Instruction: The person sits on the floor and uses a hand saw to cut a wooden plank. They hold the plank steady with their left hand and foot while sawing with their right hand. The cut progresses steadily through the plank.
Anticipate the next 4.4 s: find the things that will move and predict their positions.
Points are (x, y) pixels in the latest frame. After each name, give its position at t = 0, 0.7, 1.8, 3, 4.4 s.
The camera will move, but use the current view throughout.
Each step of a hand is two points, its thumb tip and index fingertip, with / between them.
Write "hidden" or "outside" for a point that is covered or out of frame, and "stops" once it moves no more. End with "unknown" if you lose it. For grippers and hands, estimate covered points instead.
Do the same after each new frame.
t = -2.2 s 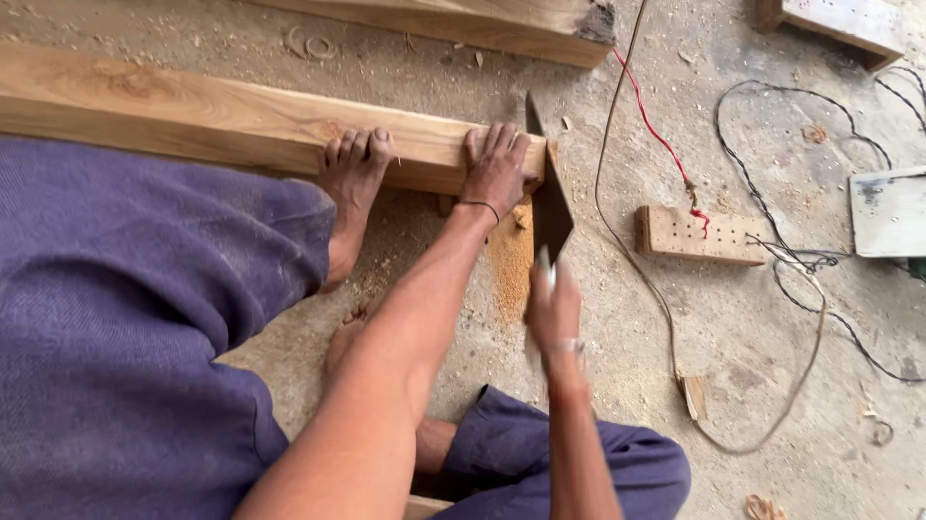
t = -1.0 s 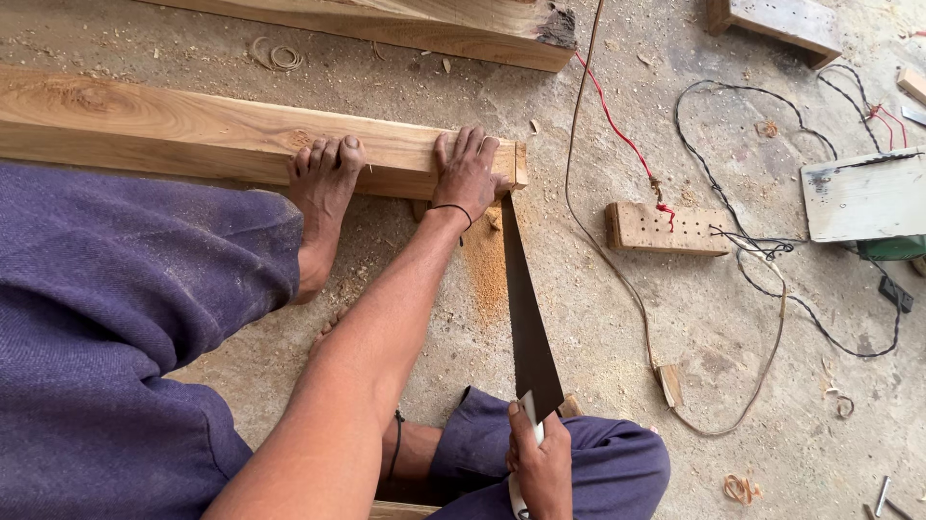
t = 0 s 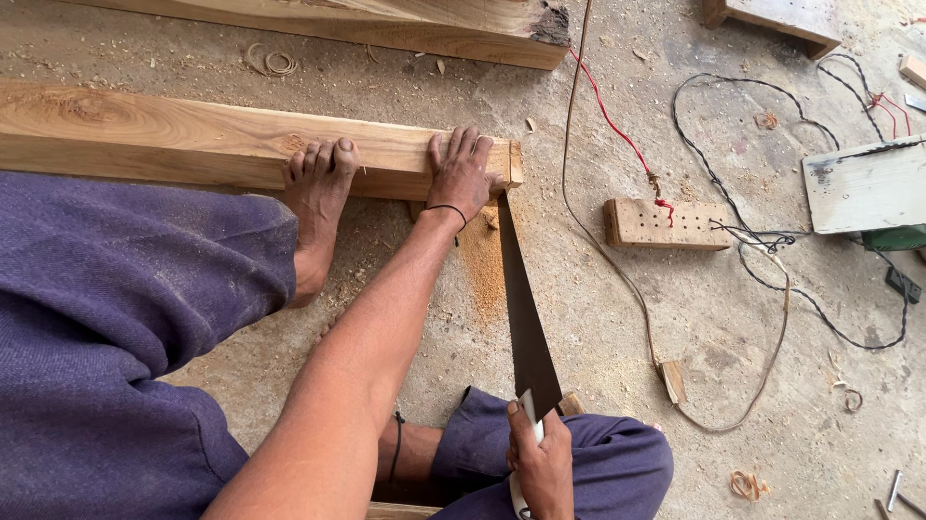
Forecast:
hand saw with white handle: (530, 351) (529, 352) (530, 350) (551, 348) (553, 321)
right hand: (512, 403)/(509, 412) (511, 404)/(509, 415) (512, 404)/(508, 416) (550, 428)/(552, 400) (548, 391)/(552, 373)

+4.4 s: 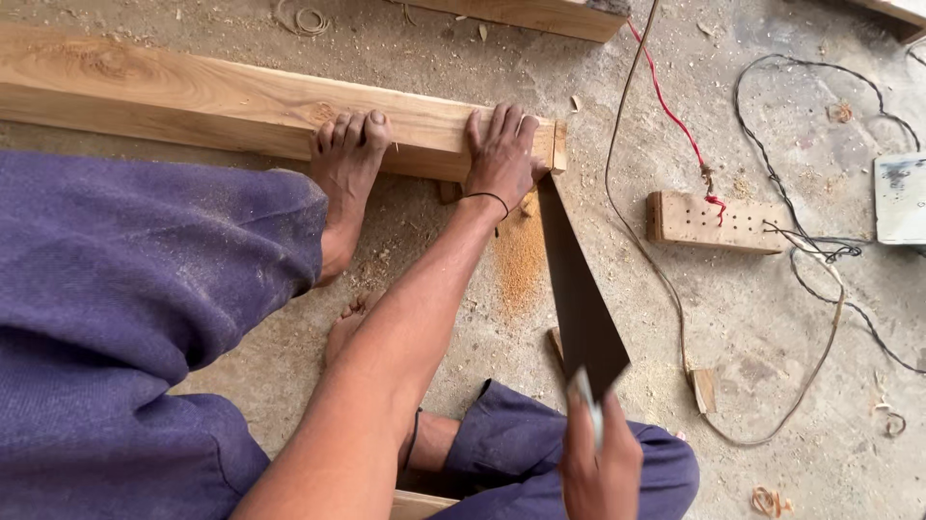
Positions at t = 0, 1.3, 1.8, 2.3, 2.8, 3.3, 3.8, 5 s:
hand saw with white handle: (586, 321) (581, 323) (583, 339) (567, 282) (583, 334) (565, 253) (560, 198) (563, 238)
left hand: (536, 159)/(531, 120) (528, 161)/(529, 119) (533, 155)/(529, 116) (529, 153)/(531, 116) stops
right hand: (575, 394)/(580, 374) (573, 396)/(582, 367) (571, 431)/(583, 411) (548, 339)/(557, 328) (577, 428)/(566, 407) (562, 330)/(562, 287) (547, 255)/(547, 246) (557, 298)/(555, 274)

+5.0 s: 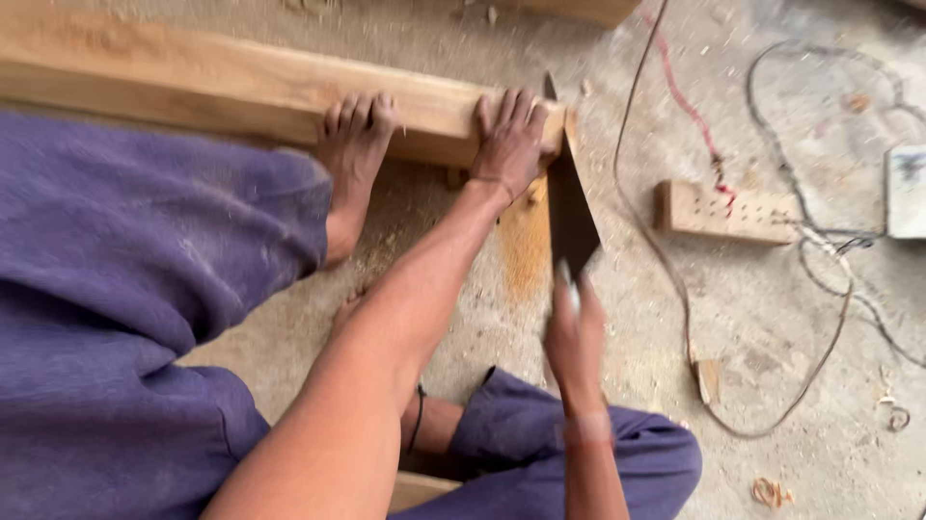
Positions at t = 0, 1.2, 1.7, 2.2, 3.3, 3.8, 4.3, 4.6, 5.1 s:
hand saw with white handle: (572, 224) (587, 288) (590, 333) (573, 271) (587, 284) (570, 199) (571, 215) (586, 303) (568, 209)
right hand: (564, 284)/(563, 260) (567, 373)/(571, 341) (576, 420)/(577, 398) (557, 341)/(553, 316) (574, 367)/(572, 330) (558, 271)/(563, 236) (560, 289)/(559, 276) (575, 403)/(568, 360) (554, 285)/(555, 258)

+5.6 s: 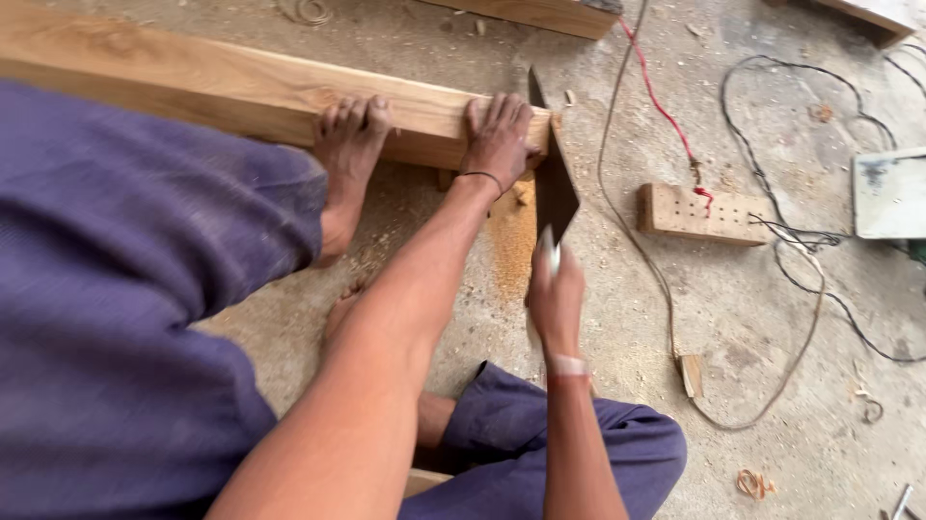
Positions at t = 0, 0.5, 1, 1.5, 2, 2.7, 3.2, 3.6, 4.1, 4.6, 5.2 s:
hand saw with white handle: (556, 195) (569, 277) (579, 332) (569, 274) (553, 185) (553, 202) (548, 318) (571, 292) (549, 291) (558, 178) (560, 191)
long squared wooden plank: (275, 98) (286, 104) (278, 101) (276, 100) (275, 98) (278, 98) (289, 102) (291, 104) (301, 91) (291, 98) (293, 95)
left hand: (533, 147)/(527, 107) (532, 154)/(525, 115) (531, 153)/(526, 113) (520, 146)/(529, 111) (515, 144)/(527, 107) (526, 146)/(525, 109) (532, 152)/(526, 112) (531, 155)/(522, 117) (527, 134)/(521, 99) (518, 140)/(525, 102) (520, 138)/(526, 105)
right hand: (540, 255)/(537, 261) (552, 345)/(561, 328) (560, 425)/(565, 404) (547, 349)/(558, 331) (532, 250)/(538, 247) (529, 267)/(533, 266) (516, 379)/(520, 390) (560, 363)/(547, 358) (549, 341)/(539, 353) (547, 237)/(539, 239) (552, 258)/(549, 227)

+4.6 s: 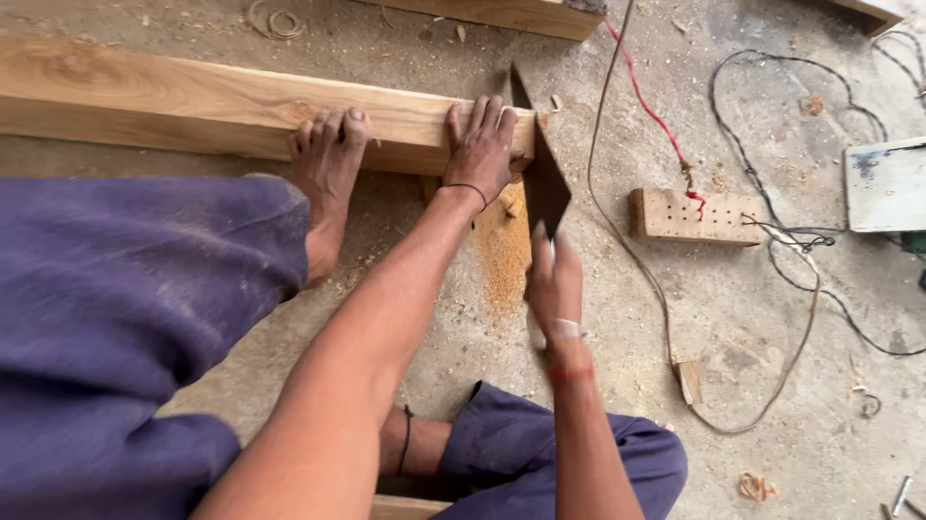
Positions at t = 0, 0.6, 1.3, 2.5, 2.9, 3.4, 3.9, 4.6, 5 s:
hand saw with white handle: (546, 191) (547, 205) (545, 196) (545, 200) (567, 334) (550, 271) (544, 204) (542, 202) (549, 344)
long squared wooden plank: (266, 117) (268, 115) (252, 112) stops
right hand: (537, 251)/(529, 252) (542, 275)/(538, 243) (539, 265)/(542, 246) (540, 265)/(531, 252) (558, 421)/(560, 398) (544, 344)/(540, 300) (533, 264)/(529, 267) (527, 261)/(524, 258) (531, 415)/(526, 412)

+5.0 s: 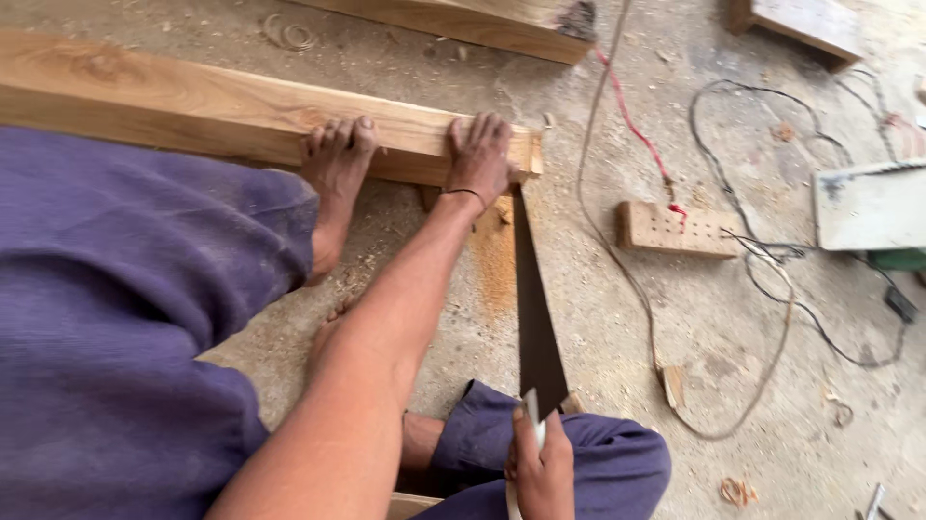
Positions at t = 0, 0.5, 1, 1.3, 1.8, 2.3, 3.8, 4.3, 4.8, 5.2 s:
hand saw with white handle: (538, 347) (553, 347) (585, 279) (549, 271) (547, 265) (564, 286) stops
long squared wooden plank: (263, 120) (285, 124) (291, 118) (264, 103) (261, 119) (261, 119) (155, 113) (241, 157) (315, 133) (313, 126)
left hand: (511, 162)/(506, 125) (499, 160)/(499, 135) (481, 168)/(491, 132) (475, 181)/(480, 143) outside (397, 139)/(425, 71) (297, 200)/(265, 142) (319, 179)/(283, 152) (311, 135)/(288, 124) (280, 103)/(267, 91)
right hand: (520, 413)/(515, 411) (556, 432)/(563, 406) (601, 344)/(572, 342) (569, 327)/(552, 331) (574, 323)/(578, 321) (578, 331)/(573, 320) (591, 204)/(588, 212) (618, 200)/(600, 217) (588, 149)/(574, 191) (591, 229)/(584, 226)

